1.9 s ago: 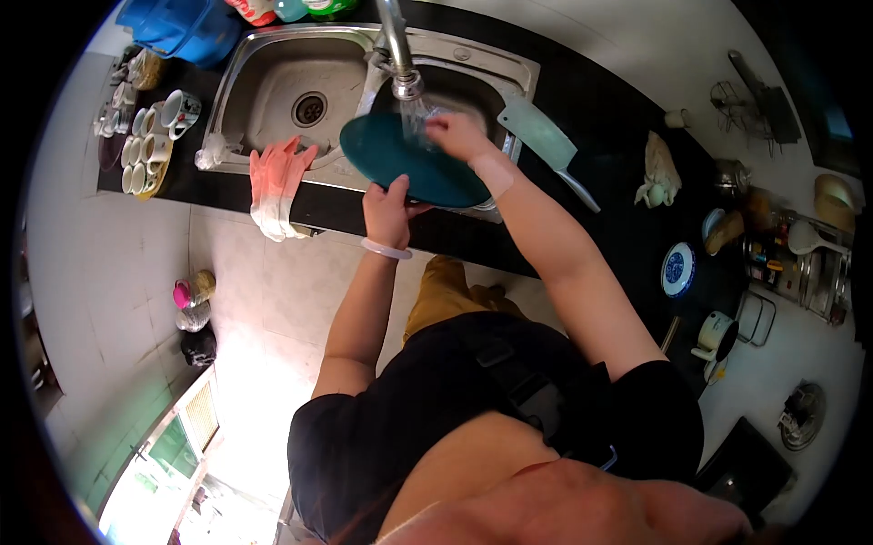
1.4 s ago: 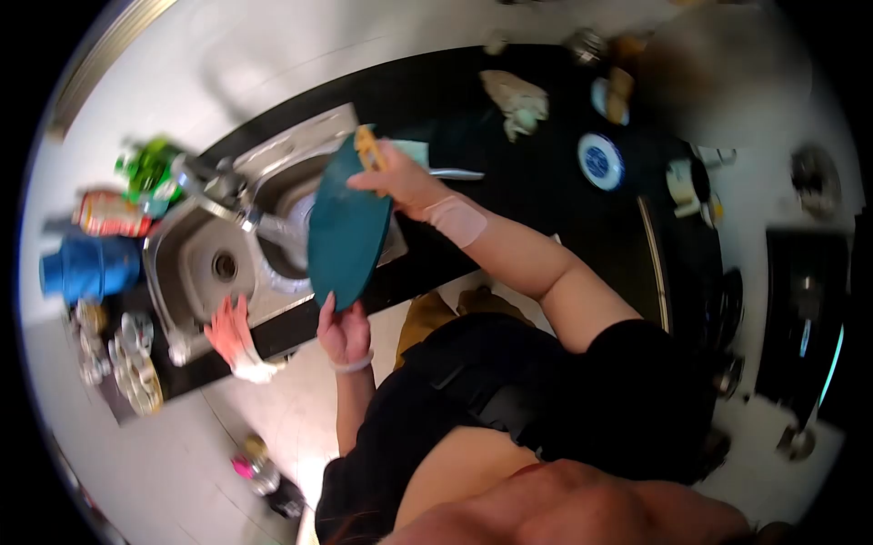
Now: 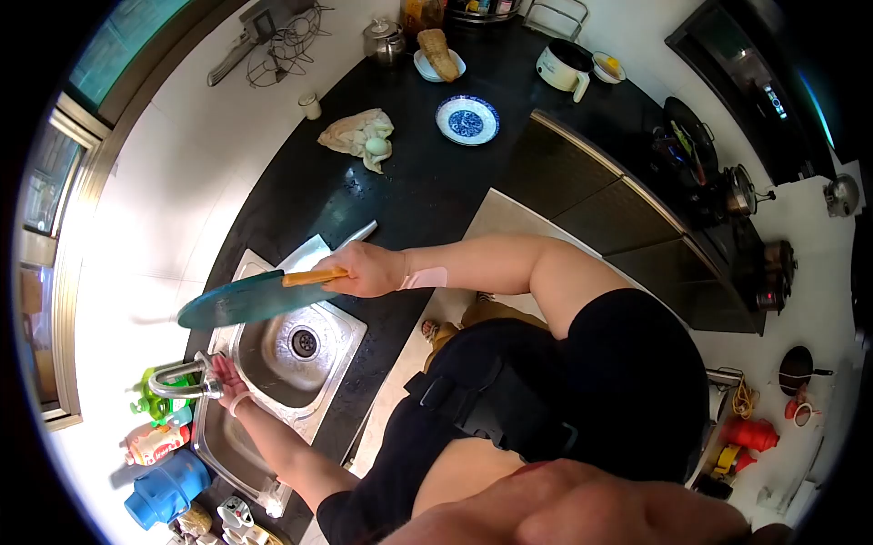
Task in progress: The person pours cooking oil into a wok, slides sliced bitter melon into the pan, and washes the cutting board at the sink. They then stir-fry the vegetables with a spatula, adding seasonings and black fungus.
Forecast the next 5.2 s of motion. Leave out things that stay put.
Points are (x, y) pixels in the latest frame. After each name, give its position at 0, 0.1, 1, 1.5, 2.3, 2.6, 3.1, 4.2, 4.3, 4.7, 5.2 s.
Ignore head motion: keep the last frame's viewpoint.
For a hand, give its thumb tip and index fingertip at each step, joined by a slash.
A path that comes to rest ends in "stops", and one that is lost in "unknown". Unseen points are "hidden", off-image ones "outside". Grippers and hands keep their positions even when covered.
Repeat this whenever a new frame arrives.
teal cutting board with yellow handle: (256, 297) (262, 319) outside outside (559, 6) stops
metal spatula with wooden handle: hidden hidden hidden hidden hidden (697, 167) (697, 167) (707, 166) (704, 160) (736, 165) (716, 131)
left hand: (211, 371)/(212, 361) (220, 367)/(221, 362) (346, 333)/(342, 347) (389, 273)/(372, 286) (394, 215)/(374, 224) (364, 205)/(356, 228) (351, 243)/(335, 254) (604, 133)/(604, 123) (601, 131)/(601, 122) (600, 134)/(601, 126) (588, 132)/(588, 125)
right hand: (330, 287)/(318, 282) (334, 285)/(317, 282) outside outside outside (572, 1)/(574, 4) (589, 159)/(588, 165) (725, 177)/(726, 170) (723, 172)/(724, 166) (764, 144)/(763, 151) (742, 129)/(737, 128)

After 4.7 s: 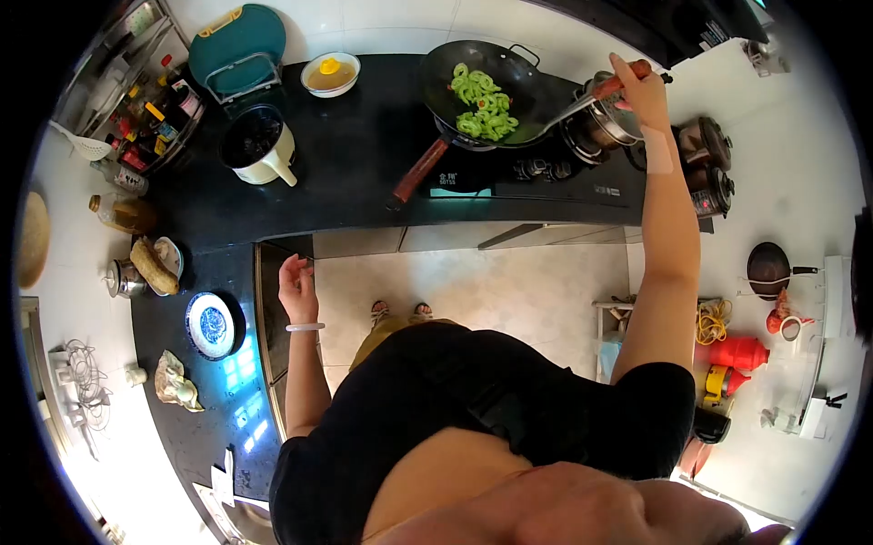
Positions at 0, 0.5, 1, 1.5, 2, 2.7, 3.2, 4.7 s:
metal spatula with wooden handle: (576, 106) (516, 68) (566, 102) (576, 108) (525, 79) (523, 129) (515, 127) (508, 116)
right hand: (613, 64)/(615, 75) (550, 57)/(542, 57) (593, 59)/(592, 74) (613, 82)/(610, 92) (567, 96)/(558, 81) (547, 171)/(540, 153) (539, 164)/(534, 152) (520, 157)/(517, 147)

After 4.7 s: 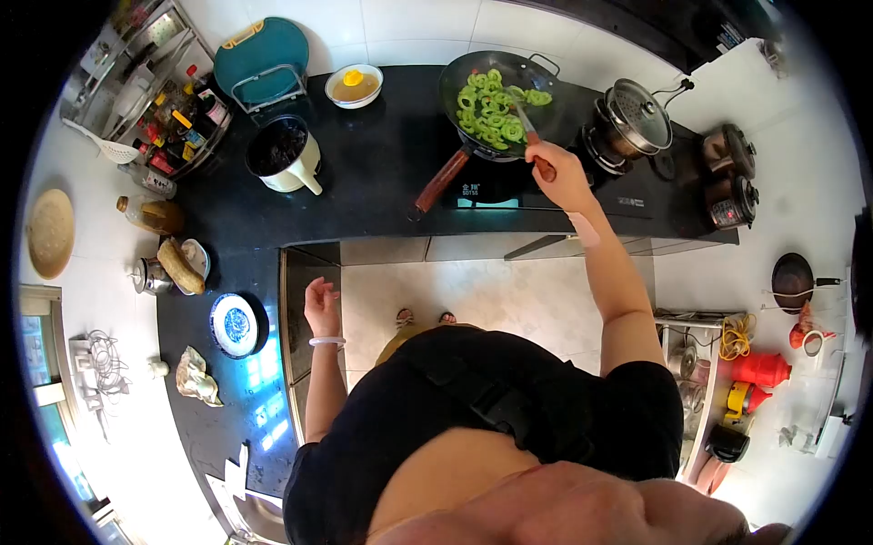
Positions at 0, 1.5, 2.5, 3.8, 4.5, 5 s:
metal spatula with wooden handle: (527, 127) (556, 147) (577, 98) (589, 107) (532, 72) (530, 135)
right hand: (536, 168)/(533, 158) (586, 190)/(583, 181) (617, 79)/(610, 88) (630, 81)/(628, 94) (563, 77)/(558, 69) (571, 152)/(564, 143)

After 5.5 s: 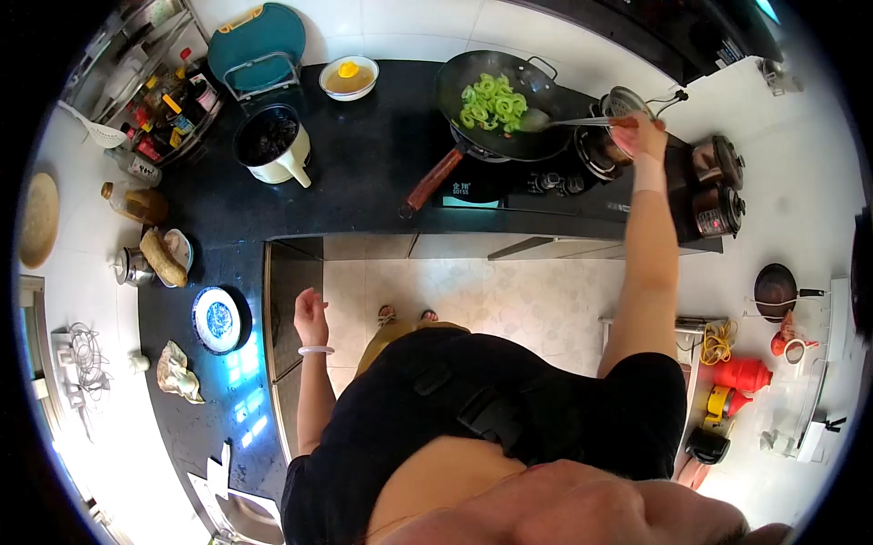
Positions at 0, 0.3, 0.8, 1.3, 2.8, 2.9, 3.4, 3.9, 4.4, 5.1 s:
metal spatula with wooden handle: (584, 123) (554, 99) (518, 100) (534, 132) (505, 116) stops
clear plastic seasoning box with lid: hidden hidden hidden hidden (114, 71) (114, 71) (123, 70) (130, 46) (273, 65) (374, 99)
left hand: (316, 299)/(313, 290) (309, 304)/(306, 294) (315, 300)/(311, 291) (326, 293)/(324, 283) (127, 88)/(130, 84) (123, 71)/(125, 73) (132, 56)/(134, 60) (127, 46)/(130, 53) (238, 83)/(249, 102) (339, 114)/(351, 123)
right hand: (632, 112)/(627, 119) (603, 117)/(598, 104) (544, 123)/(538, 113) (561, 160)/(558, 149) (504, 121)/(501, 111) (440, 122)/(437, 115) (411, 131)/(410, 124) (410, 126)/(407, 118) (400, 87)/(396, 81) (402, 89)/(403, 83)

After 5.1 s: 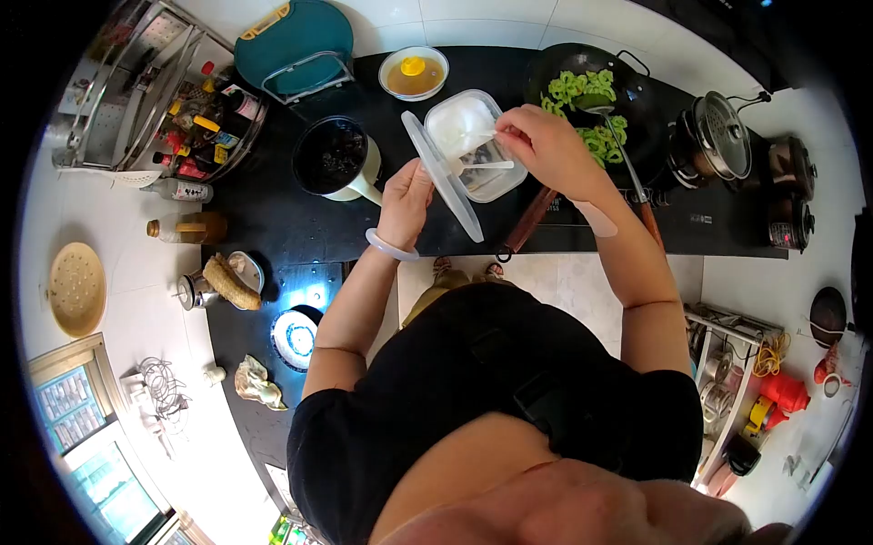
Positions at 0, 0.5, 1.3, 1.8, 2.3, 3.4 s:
clear plastic seasoning box with lid: (471, 149) (469, 144) (505, 147) (489, 139) (484, 141) (491, 156)
small white plastic spoon: (479, 136) (470, 158) (568, 109) (636, 129) (634, 74) (497, 147)
left hand: (426, 163)/(441, 171) (434, 157)/(445, 179) (456, 151)/(471, 168) (443, 150)/(456, 159) (436, 156)/(449, 164) (450, 165)/(462, 185)
right hand: (506, 138)/(506, 128) (481, 156)/(477, 151) (611, 118)/(603, 117) (662, 142)/(659, 141) (661, 89)/(657, 89) (504, 145)/(505, 146)

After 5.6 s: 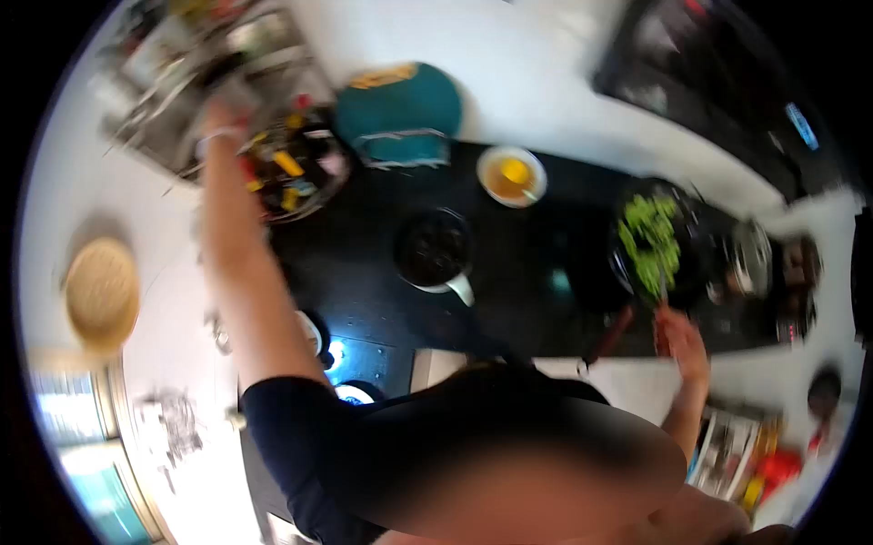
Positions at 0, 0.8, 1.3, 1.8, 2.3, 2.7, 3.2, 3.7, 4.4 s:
metal spatula with wooden handle: (662, 287) (731, 289) (739, 293) (720, 270) (703, 266) (707, 342) (738, 307) (725, 274) (713, 334)
left hand: (242, 114)/(233, 105) (559, 330)/(564, 319) (576, 345)/(581, 336) (581, 364)/(582, 351) (593, 374)/(585, 348) (592, 372)/(586, 350) (551, 351)/(548, 341) stops
right hand: (670, 329)/(660, 316) (764, 266)/(763, 275) (770, 294)/(763, 288) (742, 291)/(740, 281) (717, 288)/(717, 277) (723, 369)/(724, 359) (770, 305)/(766, 303) (750, 299)/(751, 289) (728, 366)/(729, 355)

